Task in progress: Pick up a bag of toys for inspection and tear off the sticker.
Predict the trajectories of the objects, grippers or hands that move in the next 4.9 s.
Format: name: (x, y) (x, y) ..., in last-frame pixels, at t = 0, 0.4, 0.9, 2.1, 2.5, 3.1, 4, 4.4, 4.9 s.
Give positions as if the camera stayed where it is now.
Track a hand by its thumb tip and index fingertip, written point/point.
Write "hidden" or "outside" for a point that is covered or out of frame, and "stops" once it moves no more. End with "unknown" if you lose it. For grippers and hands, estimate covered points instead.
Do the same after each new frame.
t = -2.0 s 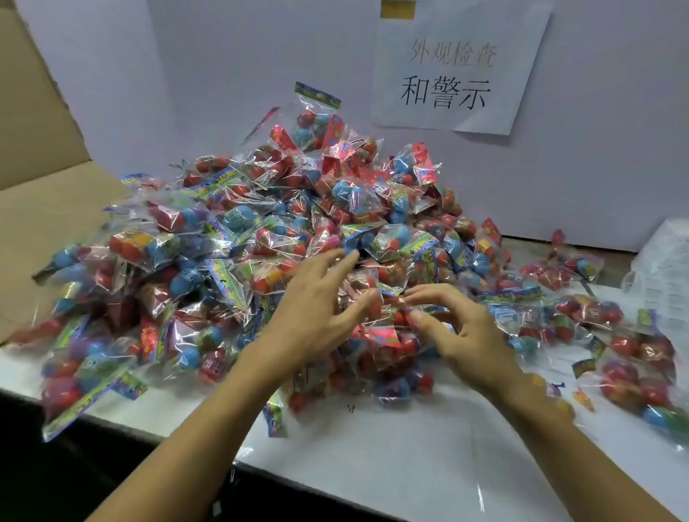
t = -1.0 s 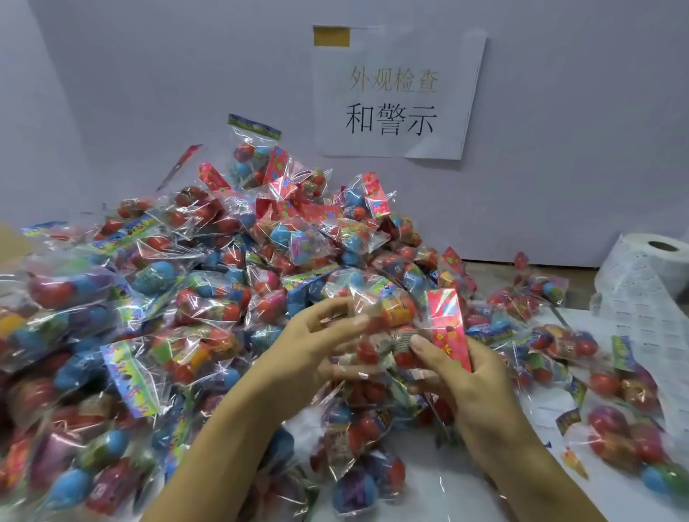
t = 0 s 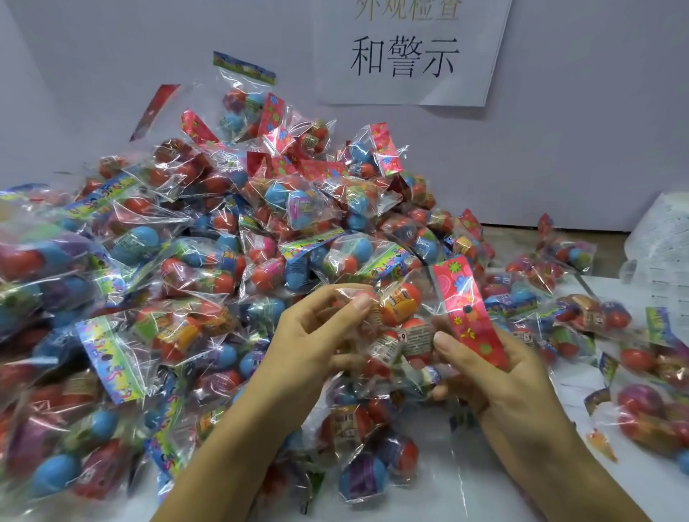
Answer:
bag of red toy eggs with red floral header: (409, 328) (416, 297) (411, 310) (416, 309) (408, 332) (408, 370) (426, 333) (409, 319) (470, 292)
left hand: (368, 302)/(380, 294) (368, 304)/(361, 311) (372, 312)/(401, 298) (405, 331)/(400, 317) (389, 341)/(395, 308) (402, 341)/(399, 315) (398, 342)/(368, 266) (400, 340)/(379, 290) (377, 303)/(393, 312)
right hand: (448, 344)/(427, 313) (425, 360)/(414, 362) (457, 348)/(434, 360) (441, 341)/(408, 323) (428, 348)/(431, 320) (453, 350)/(447, 322) (441, 357)/(439, 320) (428, 356)/(430, 300) (463, 337)/(430, 317)

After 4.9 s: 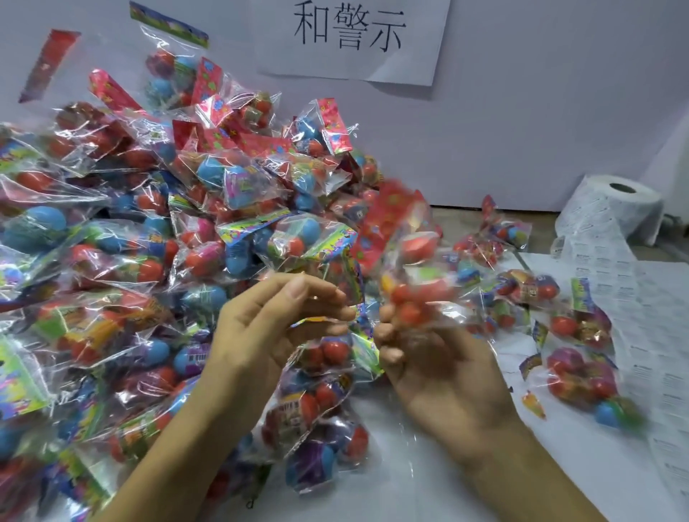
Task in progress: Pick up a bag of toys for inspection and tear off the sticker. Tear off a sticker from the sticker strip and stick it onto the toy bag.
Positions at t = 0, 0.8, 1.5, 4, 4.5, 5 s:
bag of red toy eggs with red floral header: (415, 269) (353, 273) (376, 257) (373, 298) stops
white strip of warning stickers: (611, 280) (611, 280) (611, 280) (611, 280) (636, 283) (424, 313)
left hand: (315, 282)/(337, 292) (334, 303)/(344, 301) (324, 297)/(360, 290) unknown
right hand: (406, 314)/(377, 296) (361, 360)/(362, 282) (406, 309)/(387, 343) (673, 464)/(673, 400) (462, 317)/(484, 270) (447, 317)/(447, 264)

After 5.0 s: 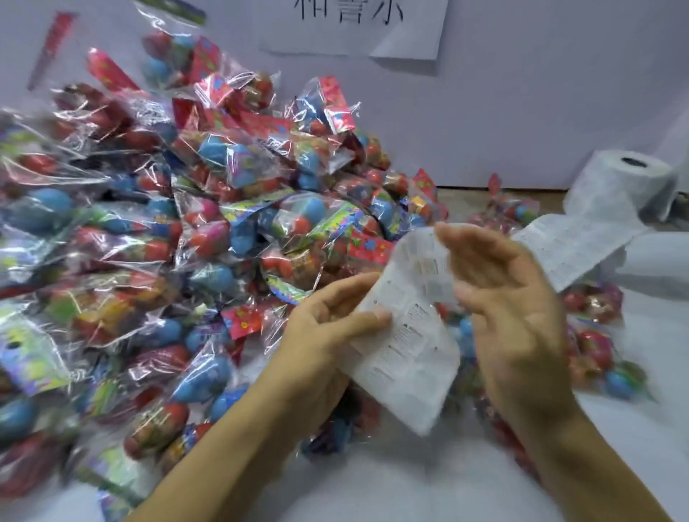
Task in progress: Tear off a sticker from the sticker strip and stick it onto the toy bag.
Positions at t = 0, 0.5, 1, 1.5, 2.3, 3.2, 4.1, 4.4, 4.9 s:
white strip of warning stickers: (431, 285) (449, 300) (465, 283) (470, 294) (483, 278) (488, 274) (512, 362) (497, 330) (565, 284)
small white warning sticker: hidden hidden hidden hidden (400, 330) (415, 330) (551, 263) (457, 294) (412, 317)
left hand: (392, 322)/(391, 282) (397, 307)/(397, 277) (388, 306)/(404, 296) (392, 325)/(401, 319) (407, 336)/(411, 340) (405, 334)/(412, 337) (470, 435)/(461, 442) (453, 363)/(438, 381) (400, 320)/(415, 311)
right hand: (454, 288)/(454, 234) (466, 290)/(473, 249) (504, 275)/(506, 240) (488, 264)/(500, 249) (417, 335)/(409, 324) (425, 322)/(412, 325) (565, 250)/(562, 263) (471, 277)/(465, 293) (408, 322)/(413, 302)

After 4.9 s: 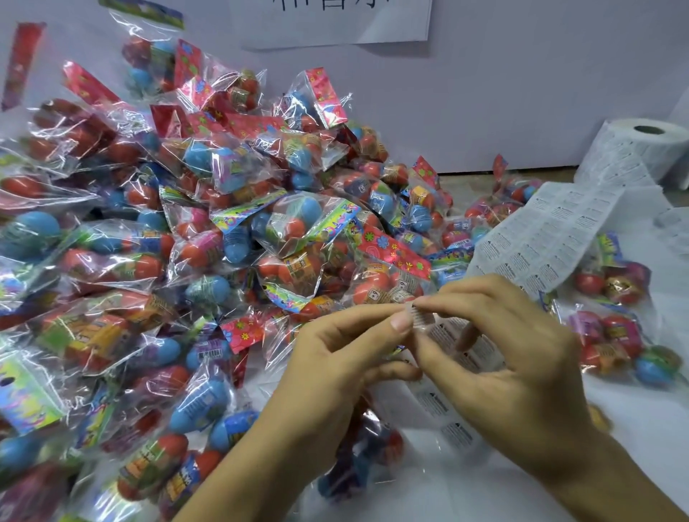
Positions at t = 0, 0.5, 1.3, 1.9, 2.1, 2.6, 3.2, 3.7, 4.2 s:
bag of red toy eggs with red floral header: (385, 278) (385, 278) (385, 278) (399, 243) (376, 235) (376, 255) (389, 268) (393, 274) (395, 272)
small white warning sticker: (420, 317) (400, 302) (440, 299) (462, 256) (475, 254) (469, 264) (429, 310) (425, 322) (425, 319)
left hand: (407, 322)/(423, 311) (387, 308)/(393, 308) (402, 309)/(389, 273) (379, 288)/(375, 267) (380, 303)/(360, 276) (364, 303)/(347, 249) (392, 308)/(394, 271) (403, 316)/(400, 280) (415, 327)/(398, 287)
right hand: (417, 323)/(420, 301) (448, 305)/(445, 339) (448, 319)/(441, 327) (445, 284)/(450, 276) (477, 278)/(463, 274) (478, 289)/(451, 291) (432, 322)/(436, 340) (430, 329)/(432, 343) (426, 331)/(429, 343)

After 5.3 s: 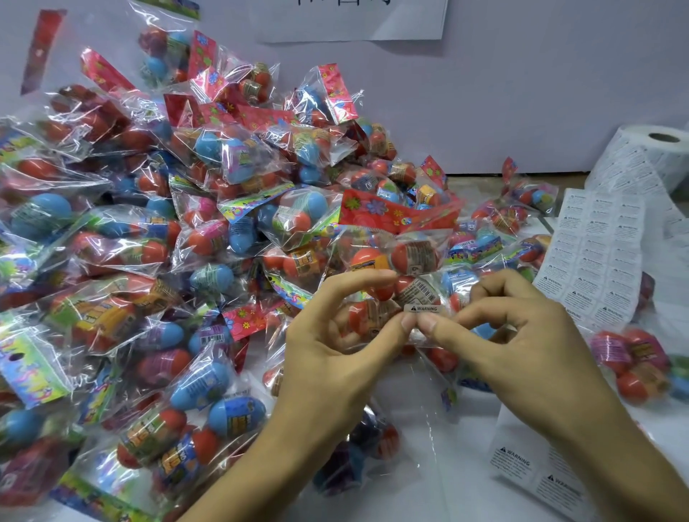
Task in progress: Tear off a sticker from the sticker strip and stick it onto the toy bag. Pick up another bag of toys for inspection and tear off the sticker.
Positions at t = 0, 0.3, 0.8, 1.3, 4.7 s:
small white warning sticker: (423, 313) (402, 300) (408, 318) (411, 313) hidden
left hand: (410, 321)/(403, 285) (399, 305)/(374, 250) (397, 310)/(347, 237) (400, 327)/(351, 235) (399, 314)/(410, 307)
right hand: (427, 325)/(434, 341) (421, 314)/(441, 298) (420, 308)/(416, 308) (406, 316)/(422, 281) (455, 285)/(448, 292)

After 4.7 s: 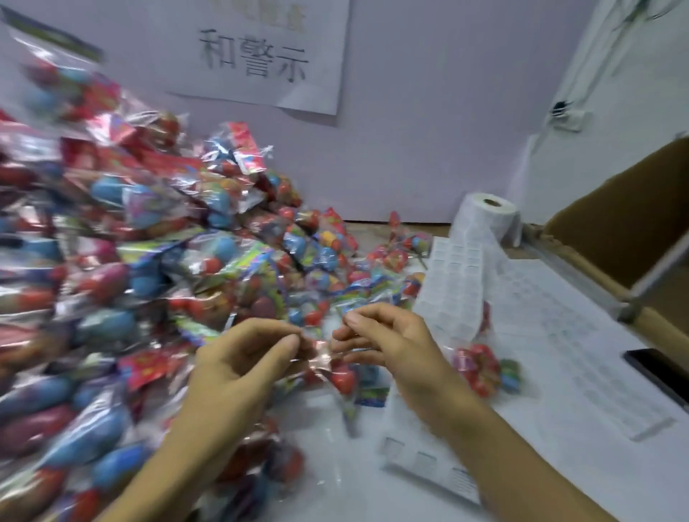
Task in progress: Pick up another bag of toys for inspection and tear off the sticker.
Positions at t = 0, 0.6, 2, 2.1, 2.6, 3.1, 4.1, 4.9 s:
bag of multicolored toy eggs with blue-green header: (350, 373) (323, 361) (285, 344) (291, 350) (277, 313) (293, 302) stops
left hand: (299, 344)/(309, 338) (240, 311)/(244, 312) (260, 320)/(267, 330) (266, 324)/(263, 336) (256, 290)/(273, 290) (291, 343)/(288, 316) (274, 326)/(281, 318) (294, 351)/(294, 328)
right hand: (348, 316)/(343, 323) (312, 383)/(305, 331) (337, 308)/(306, 317) (328, 313)/(305, 325) (349, 296)/(297, 306) (322, 307)/(303, 303) (303, 340)/(291, 344) (313, 320)/(305, 300)

